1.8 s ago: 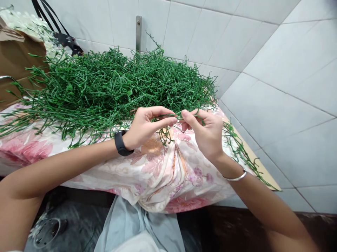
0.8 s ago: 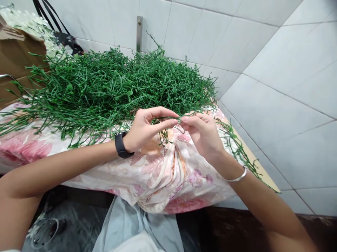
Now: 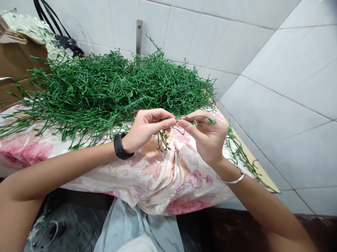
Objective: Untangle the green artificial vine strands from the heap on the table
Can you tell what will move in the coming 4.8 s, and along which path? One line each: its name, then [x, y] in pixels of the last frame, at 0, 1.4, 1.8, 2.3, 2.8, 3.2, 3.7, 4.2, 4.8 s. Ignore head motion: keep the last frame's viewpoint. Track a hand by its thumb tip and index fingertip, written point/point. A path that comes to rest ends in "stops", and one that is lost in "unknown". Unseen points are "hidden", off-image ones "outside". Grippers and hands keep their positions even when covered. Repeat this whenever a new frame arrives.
right hand: [181, 123]/[185, 120] [180, 119]/[182, 124] [179, 120]/[182, 128] [178, 122]/[180, 118] [181, 123]/[180, 120] [182, 124]/[181, 122] [185, 122]/[184, 125] [179, 122]/[180, 130] [182, 122]/[180, 125]

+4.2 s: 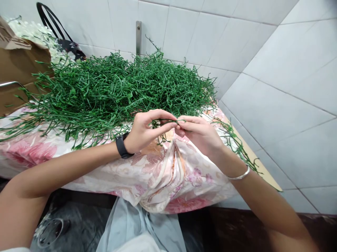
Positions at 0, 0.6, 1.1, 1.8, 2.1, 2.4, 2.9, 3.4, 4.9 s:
right hand: [178, 121]/[179, 129] [180, 121]/[178, 124] [179, 121]/[181, 128] [180, 120]/[179, 128] [180, 120]/[187, 132] [179, 121]/[193, 132] [180, 119]/[182, 129] [182, 123]/[176, 119] [179, 121]/[180, 123]

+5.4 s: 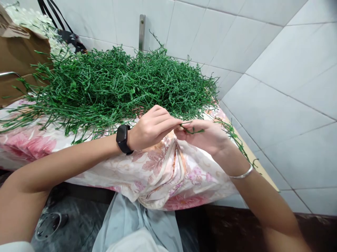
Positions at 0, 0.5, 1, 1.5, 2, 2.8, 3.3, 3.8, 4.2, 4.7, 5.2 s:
tangled green vine sprig: [178, 126] [159, 128] [161, 131] [165, 128] [168, 127] [157, 128] [156, 126] [157, 124] [158, 126] [155, 125] [152, 129]
short green vine piece: hidden hidden hidden hidden [192, 130] [206, 120] [227, 95] [232, 98] [227, 93] [220, 112] [226, 107]
left hand: [176, 127]/[183, 126] [174, 112]/[172, 114] [178, 117]/[175, 122] [179, 119]/[180, 116] [179, 125]/[184, 120] [173, 108]/[175, 108] [171, 105]/[173, 105] [173, 105]/[173, 106] [174, 107]/[176, 106] [172, 103]/[174, 102] [173, 106]/[175, 103]
right hand: [183, 126]/[191, 131] [201, 108]/[200, 105] [180, 129]/[174, 121] [183, 122]/[182, 123] [183, 122]/[182, 125] [199, 108]/[200, 116] [228, 94]/[223, 95] [232, 93]/[221, 96] [232, 92]/[225, 95] [219, 107]/[220, 114] [232, 97]/[226, 98]

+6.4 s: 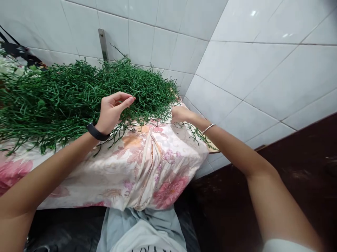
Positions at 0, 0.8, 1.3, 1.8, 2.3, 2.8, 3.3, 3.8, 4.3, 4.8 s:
tangled green vine sprig: [118, 129] [121, 119] [130, 119] [135, 123] [136, 122] [137, 124] [135, 128] [136, 123] [136, 124] [136, 128]
left hand: [134, 100]/[133, 99] [141, 88]/[141, 88] [143, 105]/[141, 107] [145, 110]/[143, 112] [147, 115]/[145, 112] [142, 115]/[139, 117] [141, 116]/[137, 122] [142, 113]/[142, 109] [144, 116]/[140, 115] [143, 114]/[140, 121]
right hand: [174, 122]/[174, 121] [142, 98]/[143, 99] [149, 106]/[146, 103] [146, 115]/[147, 110] [148, 115]/[145, 115] [150, 113]/[149, 114] [166, 96]/[164, 100] [152, 106]/[150, 102] [148, 115]/[148, 114] [159, 104]/[160, 98]

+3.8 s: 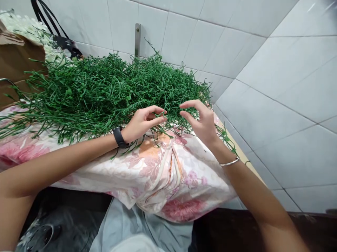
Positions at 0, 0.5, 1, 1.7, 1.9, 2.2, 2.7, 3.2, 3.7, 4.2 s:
tangled green vine sprig: [157, 131] [157, 132] [155, 137] [150, 133] [155, 134] [148, 129] [156, 130] [157, 134] [155, 136] [157, 132]
left hand: [167, 120]/[166, 114] [169, 124]/[163, 121] [167, 122]/[162, 129] [161, 115]/[164, 119] [160, 116]/[164, 115] [154, 117]/[159, 105] [168, 123]/[168, 109] [167, 126]/[165, 125] [167, 128]/[164, 130] [166, 123]/[165, 123]
right hand: [180, 113]/[179, 108] [173, 124]/[173, 123] [191, 112]/[194, 105] [228, 90]/[232, 91] [218, 95]/[227, 88] [185, 110]/[187, 95] [171, 121]/[173, 107] [180, 120]/[176, 113] [182, 121]/[187, 116] [176, 126]/[170, 125]

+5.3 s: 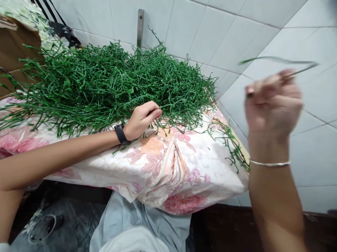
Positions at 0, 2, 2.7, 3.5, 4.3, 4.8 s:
tangled green vine sprig: [156, 126] [161, 128] [164, 127] [170, 129] [174, 131] [175, 131]
left hand: [166, 116]/[163, 122] [172, 116]/[168, 121] [175, 120]/[175, 107] [172, 125]/[167, 127] [175, 131]/[172, 131] [176, 133]/[172, 132]
right hand: [235, 100]/[257, 91] [211, 104]/[212, 88] [180, 118]/[187, 104] [182, 125]/[186, 113] [190, 131]/[202, 119] [191, 131]/[204, 121]

